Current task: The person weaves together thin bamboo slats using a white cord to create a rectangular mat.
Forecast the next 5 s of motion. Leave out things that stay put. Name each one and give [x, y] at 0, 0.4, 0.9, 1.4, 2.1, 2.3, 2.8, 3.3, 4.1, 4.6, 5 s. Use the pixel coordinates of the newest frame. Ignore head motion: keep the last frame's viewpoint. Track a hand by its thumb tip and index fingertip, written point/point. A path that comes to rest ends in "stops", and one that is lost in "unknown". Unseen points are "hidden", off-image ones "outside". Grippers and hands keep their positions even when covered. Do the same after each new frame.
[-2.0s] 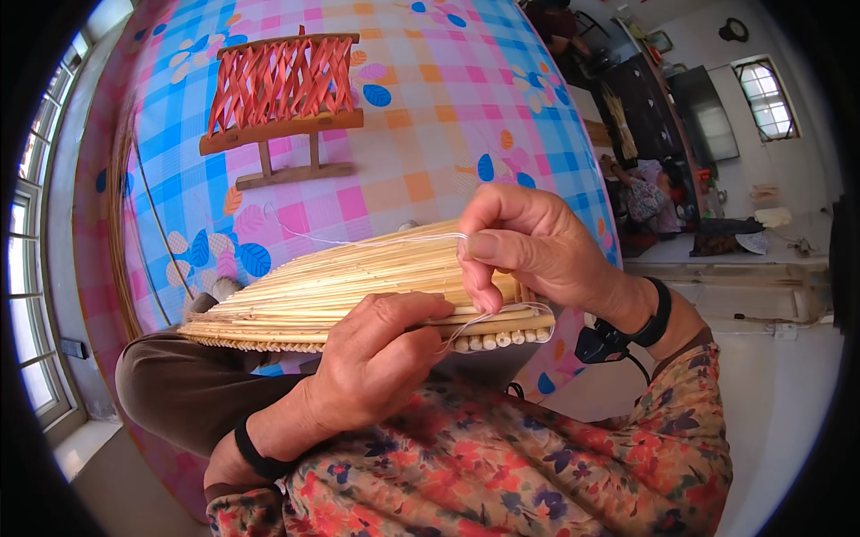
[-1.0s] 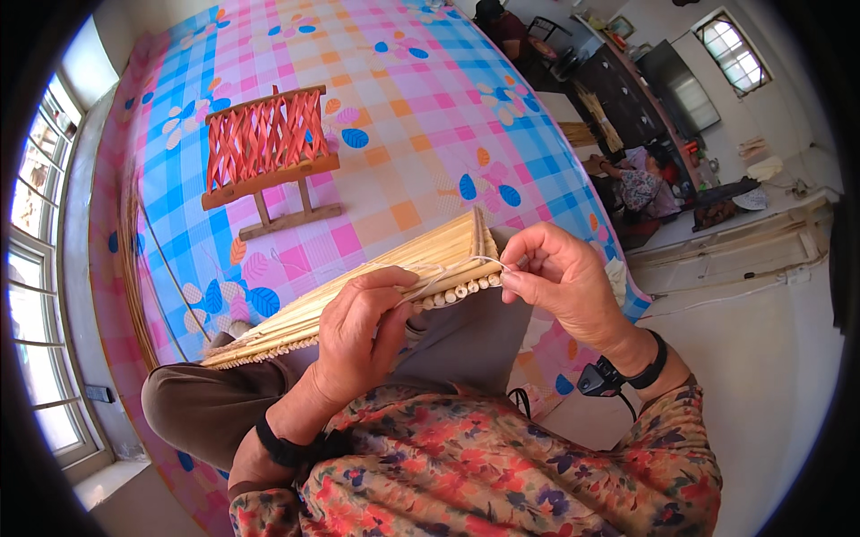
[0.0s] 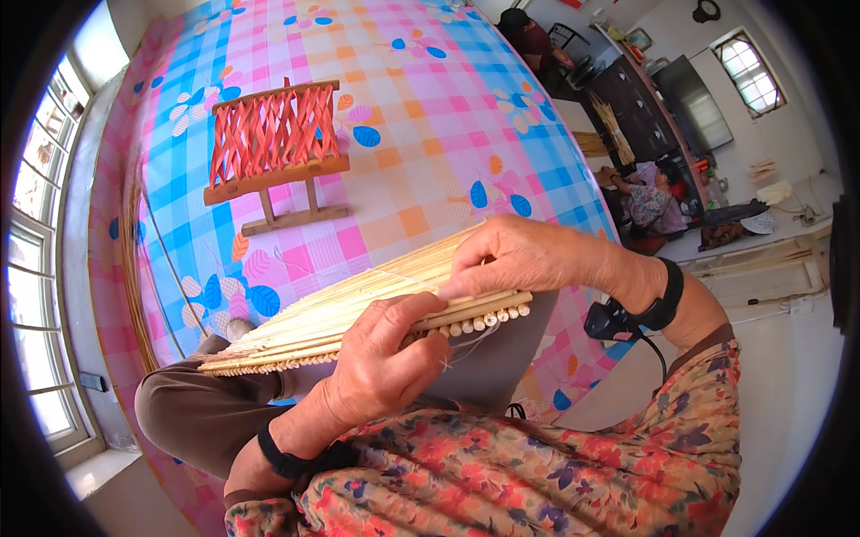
bamboo slat mat: [363, 295] [374, 291] [358, 292] [375, 287] [461, 274] [436, 259] [455, 233] [451, 232] [449, 237] [443, 243] [446, 266]
white cord: [410, 279] [429, 244] [369, 215] [427, 153] [422, 221] [435, 230] [459, 247] [461, 248] [457, 268] [456, 263] [474, 239]
left hand: [437, 355]/[434, 347] [445, 355]/[445, 341] [439, 342]/[444, 326] [445, 343]/[444, 327] [451, 265]/[447, 251] [431, 235]/[426, 242] [432, 217]/[432, 221] [424, 209]/[423, 216] [420, 215]/[421, 219] [420, 219]/[421, 220] [434, 236]/[437, 236]
right hand: [448, 292]/[470, 292] [445, 251]/[444, 261] [380, 209]/[381, 218] [354, 2]/[350, 23] [238, 62]/[238, 65] [492, 85]/[497, 49] [476, 246]/[451, 247] [472, 300]/[451, 302] [472, 276]/[460, 278] [463, 308]/[472, 303] [491, 219]/[483, 217]

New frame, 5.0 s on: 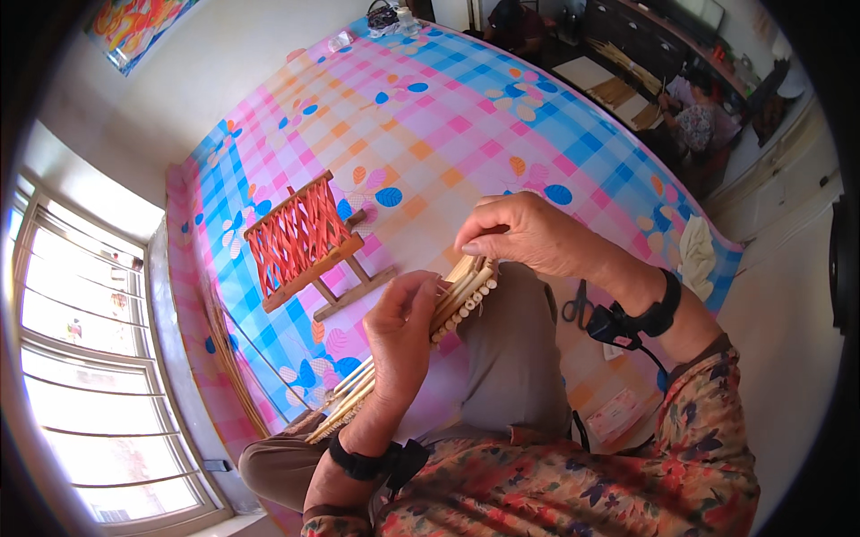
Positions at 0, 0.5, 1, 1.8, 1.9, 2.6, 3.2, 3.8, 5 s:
bamboo slat mat: [450, 306] [373, 363] [378, 356] [443, 309] [442, 308] [371, 368] [390, 330] [402, 328] [385, 367]
white cord: [464, 273] [452, 282] [453, 268] [415, 293] [413, 292] [472, 273] [446, 281] [475, 290] [333, 367]
left hand: [427, 284]/[433, 281] [442, 283]/[446, 277] [445, 285]/[450, 281] [421, 282]/[420, 277] [420, 283]/[418, 276] [437, 291]/[439, 283] [462, 356]/[430, 306] [447, 364]/[441, 316] [428, 408]/[430, 367]
right hand: [467, 250]/[463, 249] [462, 271]/[452, 268] [460, 252]/[447, 250] [325, 278]/[328, 278] [324, 281]/[326, 281] [450, 269]/[406, 263] [444, 266]/[445, 269] [494, 286]/[479, 295] [302, 322]/[298, 329]

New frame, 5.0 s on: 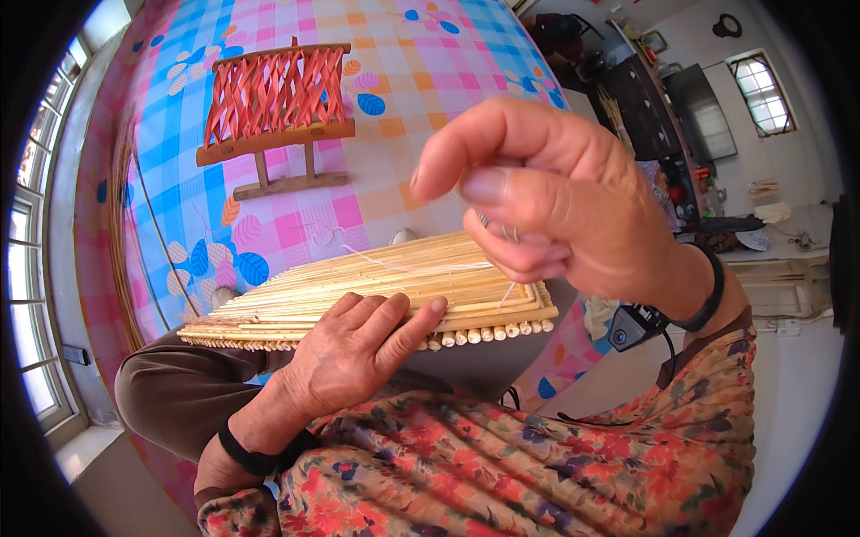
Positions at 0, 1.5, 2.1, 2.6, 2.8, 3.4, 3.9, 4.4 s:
bamboo slat mat: [365, 282] [228, 176] [251, 277] [301, 266] [304, 233] [302, 215] [302, 207] [301, 193]
white cord: [457, 267] [600, 150] [590, 264] [489, 350] [489, 350] hidden hidden hidden
left hand: [398, 345]/[436, 299] [273, 260]/[326, 162] [331, 394]/[351, 352] [372, 400]/[391, 372] [385, 394]/[395, 361] [386, 358]/[407, 322] [384, 355]/[410, 313] [392, 348]/[414, 310]
right hand: [479, 182]/[417, 188] [745, 155]/[738, 158] [672, 214]/[670, 211] [495, 308]/[468, 265] [505, 285]/[467, 255] [505, 230]/[468, 211] [511, 224]/[476, 212] [510, 224]/[479, 215]

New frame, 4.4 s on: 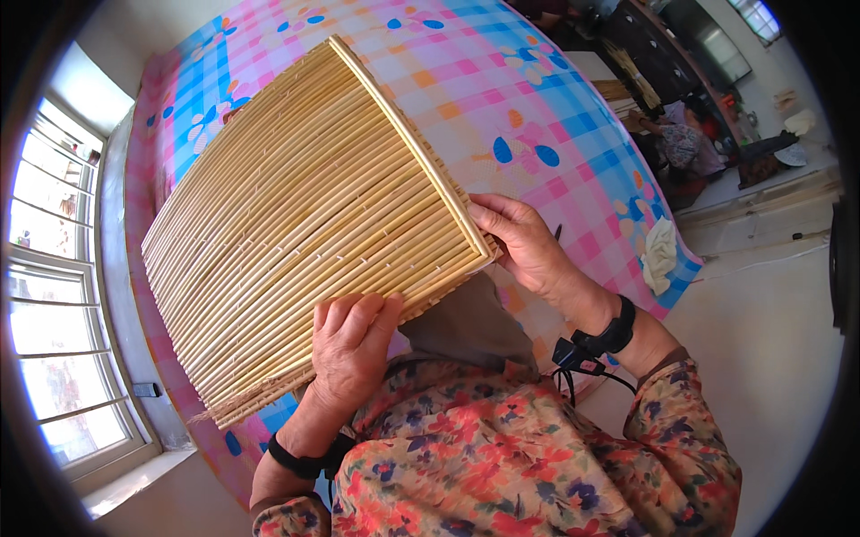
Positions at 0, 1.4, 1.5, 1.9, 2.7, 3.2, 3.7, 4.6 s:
bamboo slat mat: [293, 222] [286, 208] [287, 207] [278, 205] [278, 203] [285, 206] [278, 207] [274, 209]
white cord: hidden hidden hidden hidden hidden [484, 261] [487, 301] [476, 331]
left hand: [388, 327]/[396, 294] [405, 324]/[411, 298] [405, 324]/[411, 298] [430, 305]/[437, 265] [424, 297]/[432, 263] [419, 293]/[432, 263] [415, 291]/[428, 260] [428, 295]/[438, 261]
right hand: [474, 205]/[454, 202] [495, 266]/[492, 262] [496, 262]/[496, 262] [471, 257]/[475, 254] [488, 255]/[489, 210] [490, 294]/[485, 287] [524, 366]/[511, 350] [474, 254]/[466, 242]

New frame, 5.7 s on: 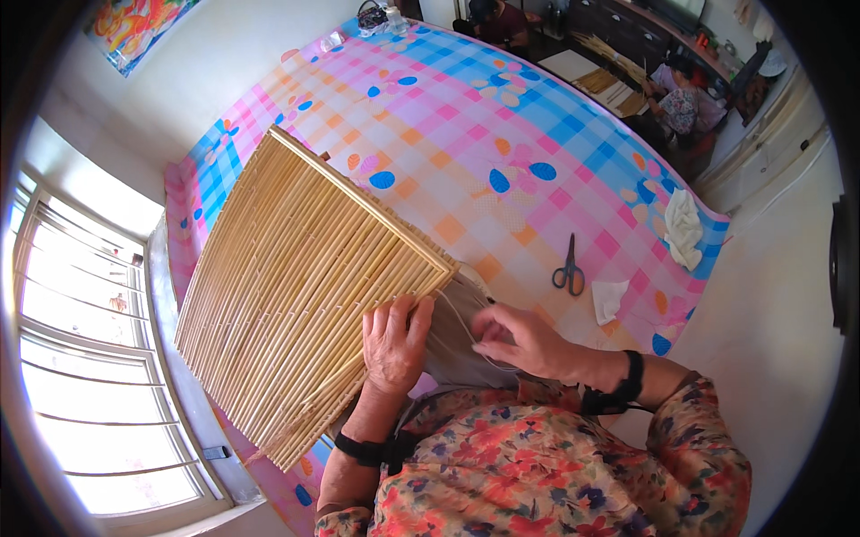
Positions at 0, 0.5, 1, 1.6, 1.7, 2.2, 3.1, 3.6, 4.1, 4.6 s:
white cord: [470, 336] [443, 335] [549, 250] [434, 315] [429, 321] [423, 320] [538, 272] [485, 328] [547, 242] [569, 197]
left hand: [421, 324]/[426, 298] [434, 326]/[443, 294] [433, 317]/[437, 287] [434, 321]/[433, 289] [430, 321]/[431, 293] [443, 327]/[431, 295] unknown
right hand: [477, 353]/[476, 341] [456, 361]/[454, 356] [657, 187]/[656, 198] [446, 328]/[448, 321] [451, 332]/[450, 326] [441, 326]/[439, 320] [658, 214]/[659, 212] [577, 244]/[576, 241] [644, 146]/[644, 145] [705, 99]/[700, 97]

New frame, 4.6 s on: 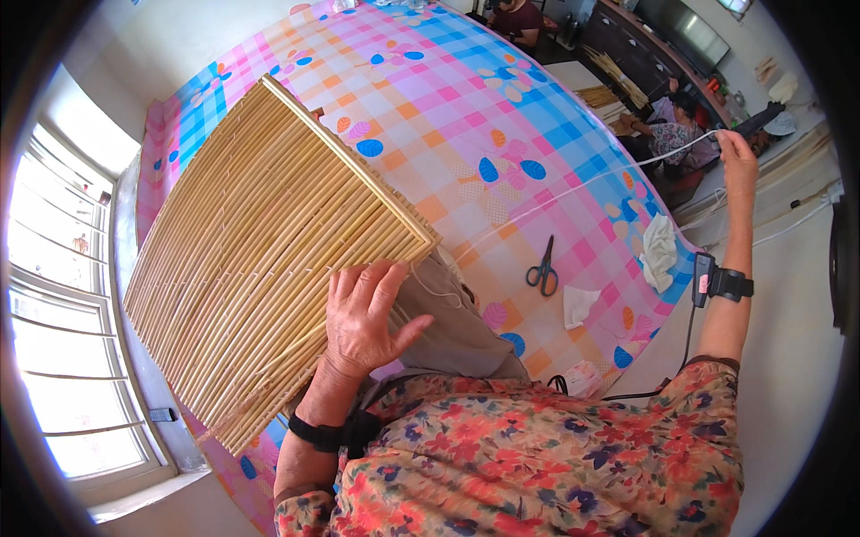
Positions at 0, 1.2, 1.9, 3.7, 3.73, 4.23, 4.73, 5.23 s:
white cord: [558, 197] [406, 303] [509, 263] [467, 284] [469, 297] [456, 317] stops
left hand: [410, 303]/[400, 262] [407, 303]/[407, 277] [392, 295]/[394, 281] [389, 287]/[387, 270] [390, 286]/[387, 270] [389, 289]/[388, 277] [391, 282]/[392, 268] [393, 279]/[392, 265]
right hand: [710, 133]/[705, 130] [416, 308]/[411, 298] [621, 228]/[622, 227] [487, 264]/[490, 187] [472, 273]/[473, 199] [434, 281]/[432, 268] stops

